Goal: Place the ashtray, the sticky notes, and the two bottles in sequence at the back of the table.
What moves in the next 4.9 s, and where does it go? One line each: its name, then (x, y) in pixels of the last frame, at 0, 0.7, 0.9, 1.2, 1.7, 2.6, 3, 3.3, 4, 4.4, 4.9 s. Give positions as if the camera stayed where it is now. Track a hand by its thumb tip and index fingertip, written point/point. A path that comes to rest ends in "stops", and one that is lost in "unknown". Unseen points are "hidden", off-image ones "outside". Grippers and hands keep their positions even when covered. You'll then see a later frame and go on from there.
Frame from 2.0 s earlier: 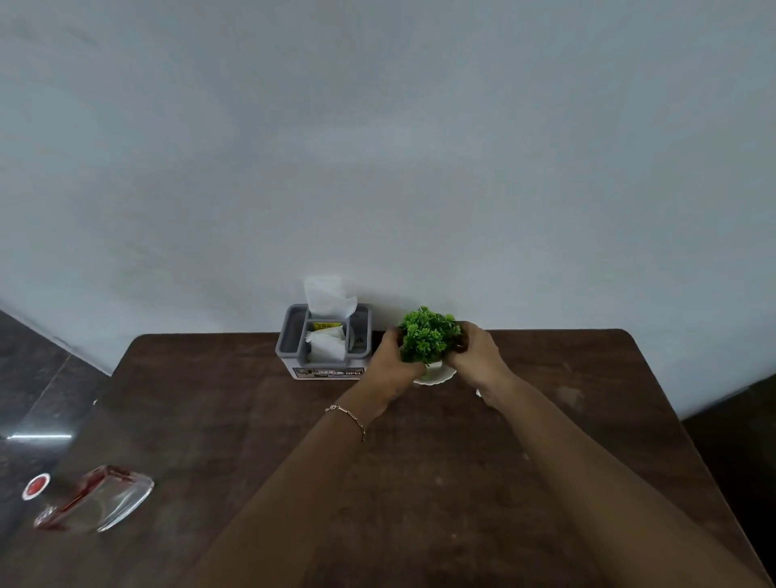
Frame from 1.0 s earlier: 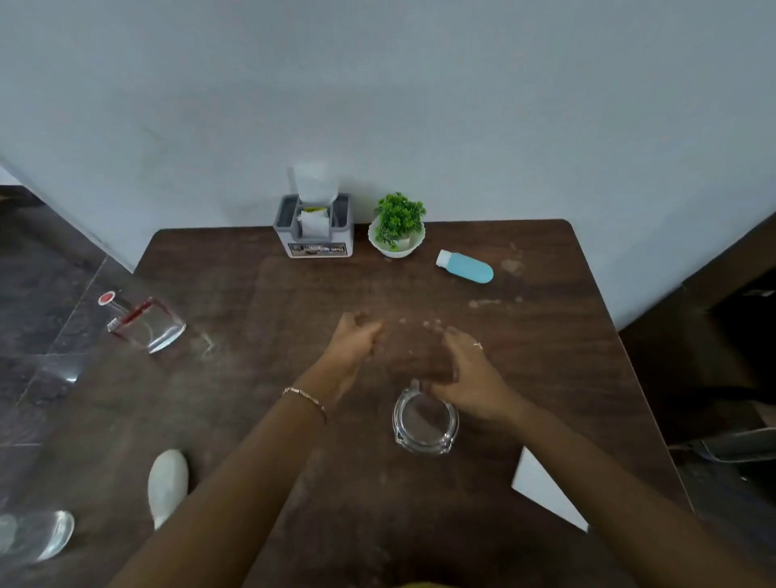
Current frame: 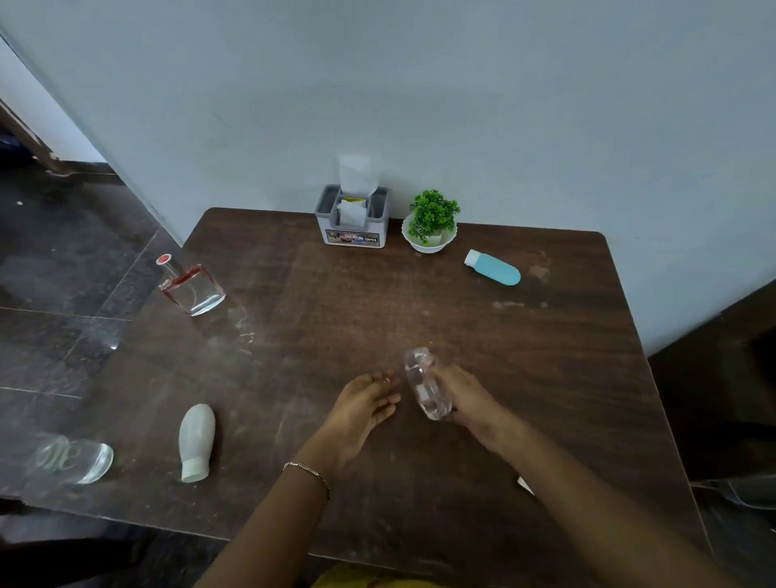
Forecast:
clear glass ashtray: (427, 383) (437, 326) (460, 295) (496, 241) (505, 230) (490, 236) stops
white sticky note pad with purple edge: (526, 486) (526, 486) (526, 486) (526, 486) (526, 486) (526, 486) (526, 486) (526, 486) (526, 486) (568, 488) (574, 471)
left hand: (389, 382)/(396, 380) (412, 326)/(418, 332) (436, 293)/(437, 297) (476, 236)/(474, 235) (488, 224)/(484, 223) (486, 246)/(480, 238) (486, 248)/(478, 239) (480, 251)/(480, 239) (520, 408)/(516, 390) (516, 460)/(526, 440) (543, 465)/(542, 453)
right hand: (422, 359)/(416, 372) (454, 332)/(454, 333) (481, 301)/(477, 299) (520, 247)/(521, 247) (525, 231)/(526, 233) (512, 233)/(512, 233) (512, 237)/(512, 239) (512, 237)/(516, 238) (567, 414)/(570, 404) (551, 516)/(586, 456) (559, 496)/(589, 458)

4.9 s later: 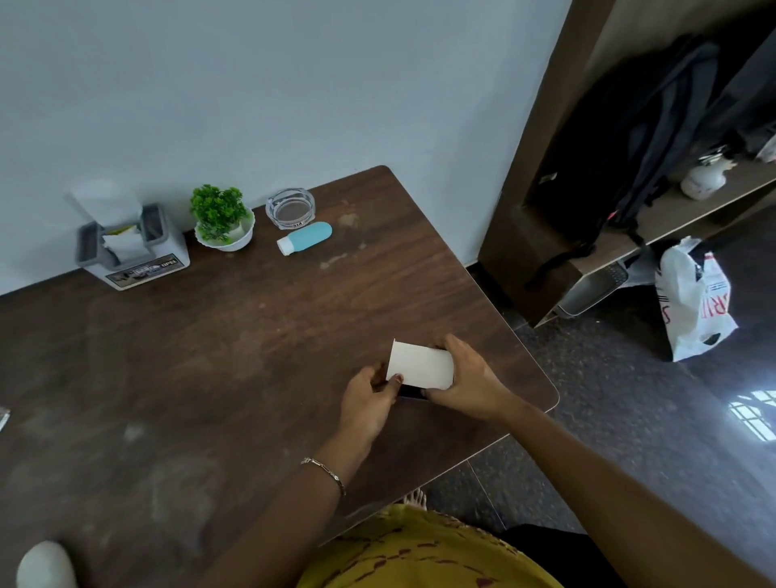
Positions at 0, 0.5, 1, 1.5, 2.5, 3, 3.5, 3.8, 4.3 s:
white sticky note pad with purple edge: (421, 366) (418, 376) (415, 340) (400, 324) (366, 265) (357, 191) stops
left hand: (402, 376)/(399, 367) (397, 384)/(393, 363) (377, 337)/(400, 343) (367, 314)/(394, 320) (347, 268)/(337, 264) (339, 199)/(344, 187) (349, 198)/(354, 190) (349, 197)/(353, 185) (310, 229)/(297, 222)
right hand: (423, 391)/(433, 349) (421, 406)/(417, 350) (409, 367)/(420, 317) (390, 347)/(406, 292) (382, 262)/(386, 267) (378, 187)/(381, 188) (376, 181)/(378, 179) (370, 184)/(379, 181) (351, 213)/(359, 202)

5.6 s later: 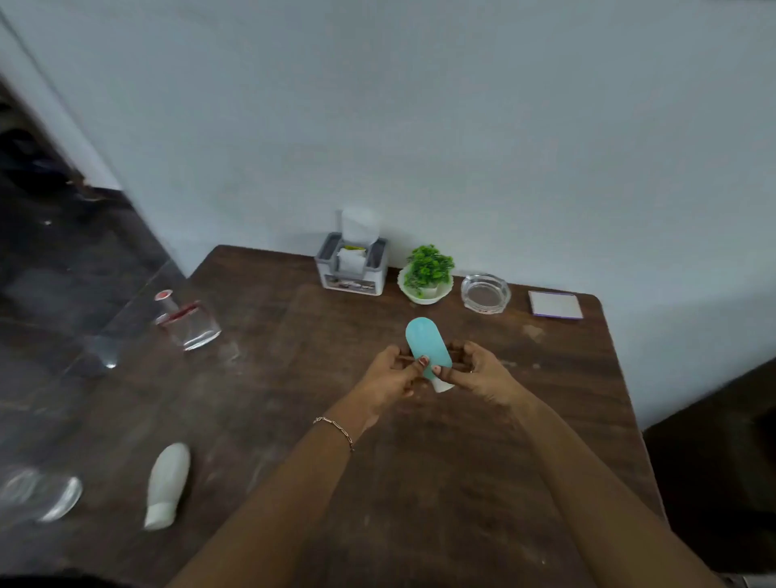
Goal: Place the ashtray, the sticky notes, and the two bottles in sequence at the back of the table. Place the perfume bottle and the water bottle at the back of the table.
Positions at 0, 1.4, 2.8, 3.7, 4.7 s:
blue squeeze bottle with white cap: (429, 352) (303, 409) (310, 247) (316, 251) (319, 247)
cream squeeze bottle: (167, 485) (186, 454) (277, 242) (286, 246) (284, 253)
left hand: (428, 358)/(421, 356) (206, 452)/(182, 446) (277, 245)/(279, 235) (284, 249)/(287, 236) (207, 356)/(189, 344)
right hand: (432, 370)/(439, 349) (289, 411)/(296, 398) (304, 239)/(310, 229) (307, 248)/(317, 231) (241, 337)/(251, 299)

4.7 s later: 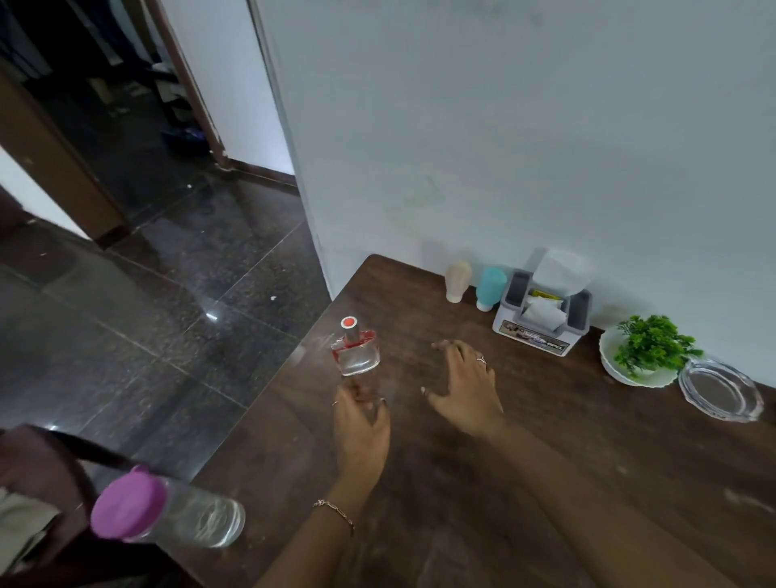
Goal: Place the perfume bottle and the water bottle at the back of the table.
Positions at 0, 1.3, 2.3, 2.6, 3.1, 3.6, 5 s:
glass perfume bottle with red trim: (355, 352) (418, 267) (423, 270) stops
clear water bottle with pink cap: (172, 512) (172, 512) (172, 512) (172, 512) (172, 512) (172, 512) (351, 288)
left hand: (383, 403)/(368, 386) (410, 272)/(413, 255) (403, 279)/(393, 249) (411, 300)/(388, 269) (356, 475)/(327, 440) outside (362, 306)/(347, 279)
right hand: (421, 388)/(434, 344) (428, 258)/(430, 249) (440, 265)/(451, 237) (433, 299)/(445, 267) (369, 462)/(370, 415) outside/(258, 522) (332, 276)/(358, 235)

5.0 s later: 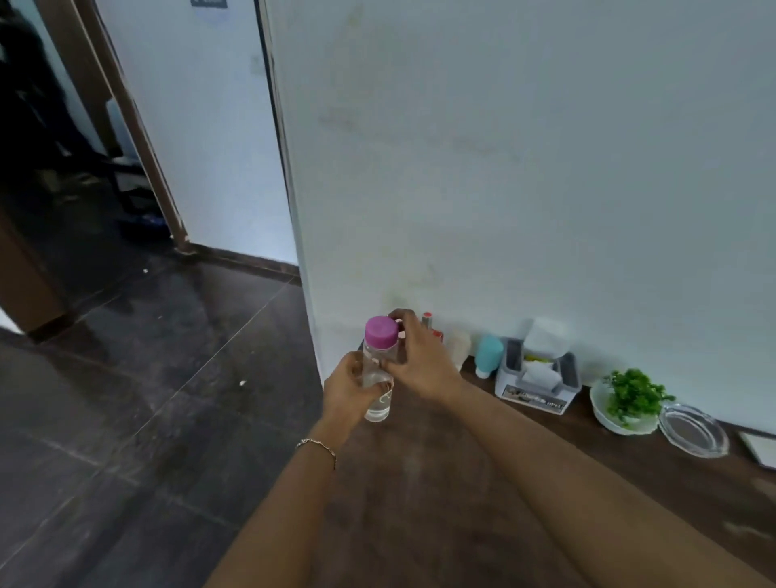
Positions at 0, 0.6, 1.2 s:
clear water bottle with pink cap: (380, 369) (382, 313) (386, 308)
left hand: (391, 385)/(373, 360) (388, 325)/(376, 309) (392, 320)/(379, 303)
right hand: (370, 359)/(388, 320) (398, 301)/(388, 274) (402, 302)/(392, 271)

